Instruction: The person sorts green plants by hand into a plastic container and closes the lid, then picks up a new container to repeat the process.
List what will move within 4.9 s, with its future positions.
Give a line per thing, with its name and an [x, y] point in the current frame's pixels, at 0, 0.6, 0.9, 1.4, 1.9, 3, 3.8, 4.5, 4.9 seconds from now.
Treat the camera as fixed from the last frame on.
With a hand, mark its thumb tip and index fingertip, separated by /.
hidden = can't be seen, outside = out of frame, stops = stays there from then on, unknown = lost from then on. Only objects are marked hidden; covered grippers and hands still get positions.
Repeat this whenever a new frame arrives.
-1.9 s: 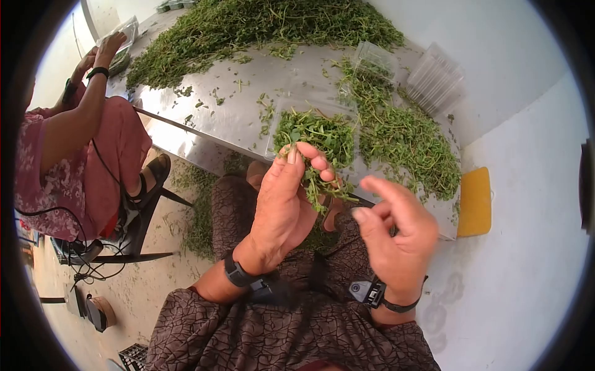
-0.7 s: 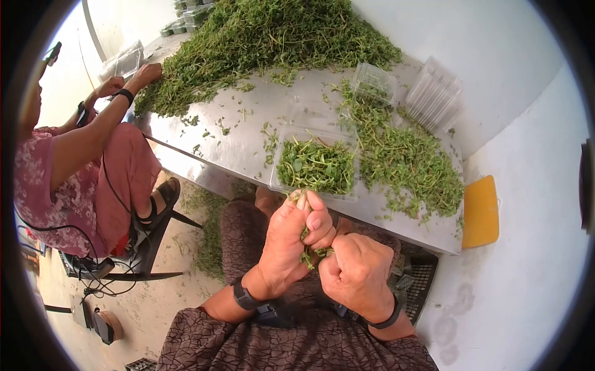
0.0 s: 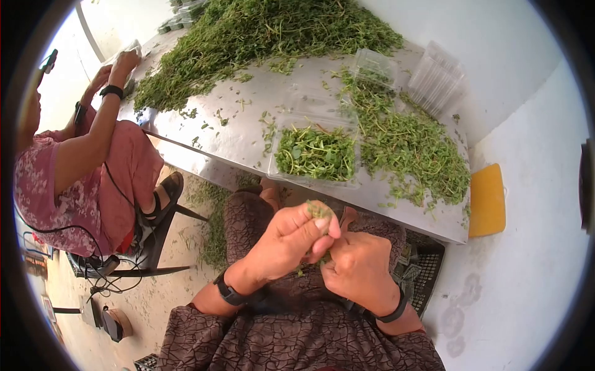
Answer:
small bunch of leafy green sprigs: [314, 237] [300, 219] [301, 227] [291, 223] [296, 214] [266, 108] hidden hidden hidden
left hand: [323, 211]/[333, 227] [301, 187]/[317, 202] [304, 198]/[321, 215] [295, 204]/[310, 221] [301, 214]/[315, 227] [271, 102]/[286, 103] [271, 147]/[284, 121] [289, 153]/[299, 125] [314, 160]/[313, 132]
right hand: [329, 258]/[338, 258] [323, 250]/[328, 248] [321, 256]/[326, 249] [365, 174]/[364, 166] [313, 216]/[313, 189] [331, 244]/[339, 242] [345, 247]/[343, 242] [368, 156]/[370, 134] [345, 155]/[350, 133]

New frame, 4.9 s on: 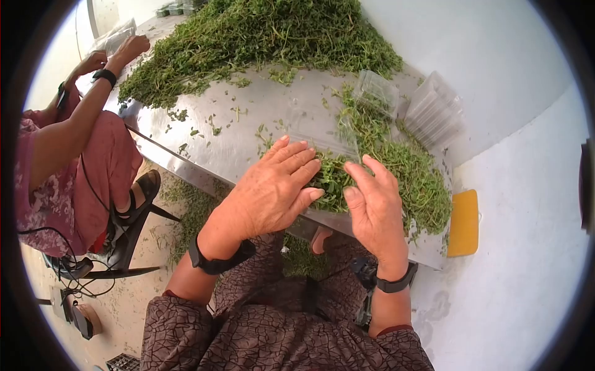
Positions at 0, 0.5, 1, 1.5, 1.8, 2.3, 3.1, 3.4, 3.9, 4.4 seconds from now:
left hand: [316, 191]/[316, 160] [272, 169]/[277, 143] [286, 179]/[290, 156] [283, 190]/[283, 156] [279, 211]/[280, 169] [278, 213]/[276, 176] [278, 206]/[271, 169] [278, 206]/[267, 168] [294, 246]/[301, 238] [330, 264]/[341, 256]
right hand: [347, 189]/[353, 166] [369, 192]/[376, 168] [402, 209]/[409, 192] [426, 204]/[431, 192] [413, 173]/[415, 158] [420, 166]/[419, 165] [435, 196]/[435, 196] [424, 205]/[426, 204] [453, 202]/[448, 199] [431, 211]/[431, 208]

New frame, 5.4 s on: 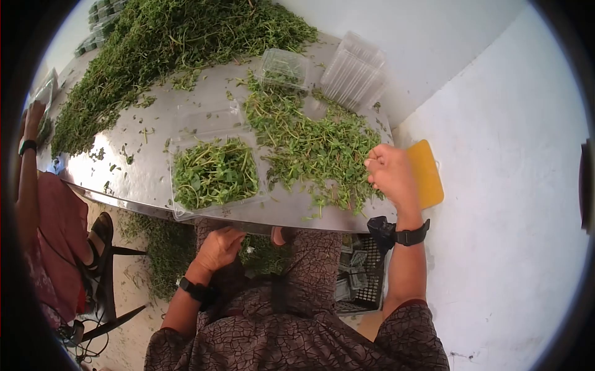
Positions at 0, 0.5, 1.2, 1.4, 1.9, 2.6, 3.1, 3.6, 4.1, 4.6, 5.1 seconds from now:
thin green sprigs with curled stem: hidden hidden hidden hidden [382, 149] [389, 143] [400, 152] [385, 164] [357, 185] [344, 183] [372, 171]
left hand: [239, 242]/[242, 236] [242, 243]/[244, 238] [245, 242]/[244, 238] [243, 241]/[243, 238] [244, 241]/[243, 238] [245, 241]/[243, 239] [243, 242]/[242, 240] [246, 245]/[244, 242] [283, 215]/[308, 223] [318, 202]/[312, 182] [300, 215]/[295, 192]
right hand: [365, 160]/[374, 167] [355, 165]/[358, 161] [373, 137]/[378, 147] [365, 139]/[375, 147] [374, 141]/[376, 149] [382, 132]/[380, 135] [388, 135]/[384, 136] [380, 143]/[376, 145] [358, 165]/[352, 167] [350, 161]/[344, 163] [381, 138]/[367, 139]

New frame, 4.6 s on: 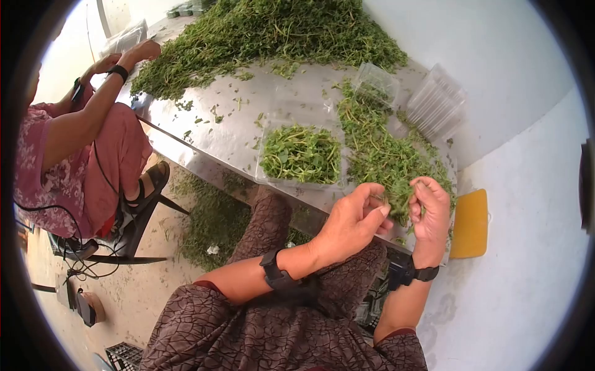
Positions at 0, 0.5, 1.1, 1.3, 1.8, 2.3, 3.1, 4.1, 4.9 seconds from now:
thin green sprigs with curled stem: [409, 199] [435, 195] [418, 191] [401, 194] [372, 214] [331, 204] [311, 208] [311, 237] hidden
left hand: [385, 207]/[382, 190] [365, 215]/[366, 194] [364, 222]/[368, 198] [368, 226]/[371, 210] [345, 228]/[348, 233] [302, 222]/[306, 230] [284, 223]/[289, 231] [301, 245]/[305, 237] [255, 162]/[263, 136]
right hand: [420, 181]/[414, 181] [450, 167]/[438, 166] [430, 158]/[414, 156] [421, 156]/[404, 153] [408, 177]/[392, 170] [411, 190]/[398, 179] [332, 212]/[335, 188] [322, 242]/[315, 233] [352, 165]/[363, 138]

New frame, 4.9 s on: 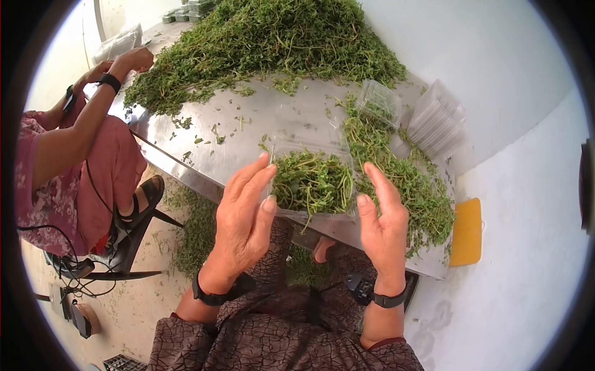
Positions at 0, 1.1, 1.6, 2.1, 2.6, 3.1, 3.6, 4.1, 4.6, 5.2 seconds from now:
clear plastic clamshell container: [312, 183] [311, 183] [313, 180] [313, 180] [313, 180] [312, 177] [308, 184] [305, 190] [305, 194] [307, 199]
left hand: [268, 196]/[275, 167] [296, 222]/[299, 200] [291, 207]/[296, 201] [297, 206]/[299, 203] [263, 165]/[266, 156] [262, 138]/[270, 131] [278, 152]/[268, 132] [255, 169]/[237, 143] [244, 173]/[231, 151] [249, 192]/[230, 163]
right hand: [363, 195]/[374, 166] [357, 210]/[367, 185] [356, 229]/[365, 206] [358, 236]/[368, 214] [358, 236]/[362, 217] [309, 251]/[306, 229] [297, 246]/[294, 227] [301, 250]/[297, 234] [327, 250]/[324, 236] [317, 255]/[315, 241]

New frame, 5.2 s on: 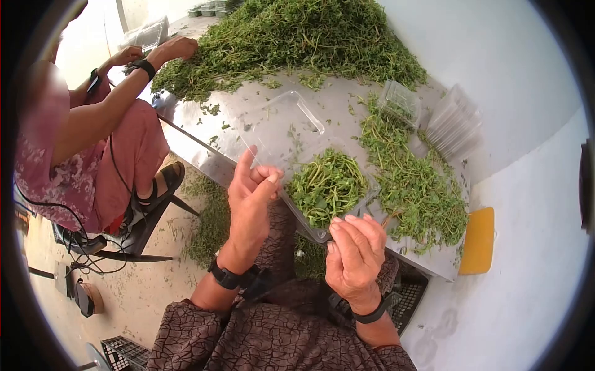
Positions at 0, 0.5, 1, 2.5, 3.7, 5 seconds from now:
clear plastic clamshell container: [327, 188] [326, 191] [331, 185] [324, 241] [312, 303] [315, 306]
left hand: [273, 175]/[256, 148] [273, 193]/[261, 160] [296, 219]/[295, 189] [287, 216]/[292, 205] [292, 269]/[286, 271] [300, 273]/[295, 275]
right hand: [334, 241]/[334, 225] [330, 242]/[332, 223] [354, 232]/[373, 213] [375, 240]/[368, 230] [357, 293]/[355, 288] [359, 296]/[359, 299]

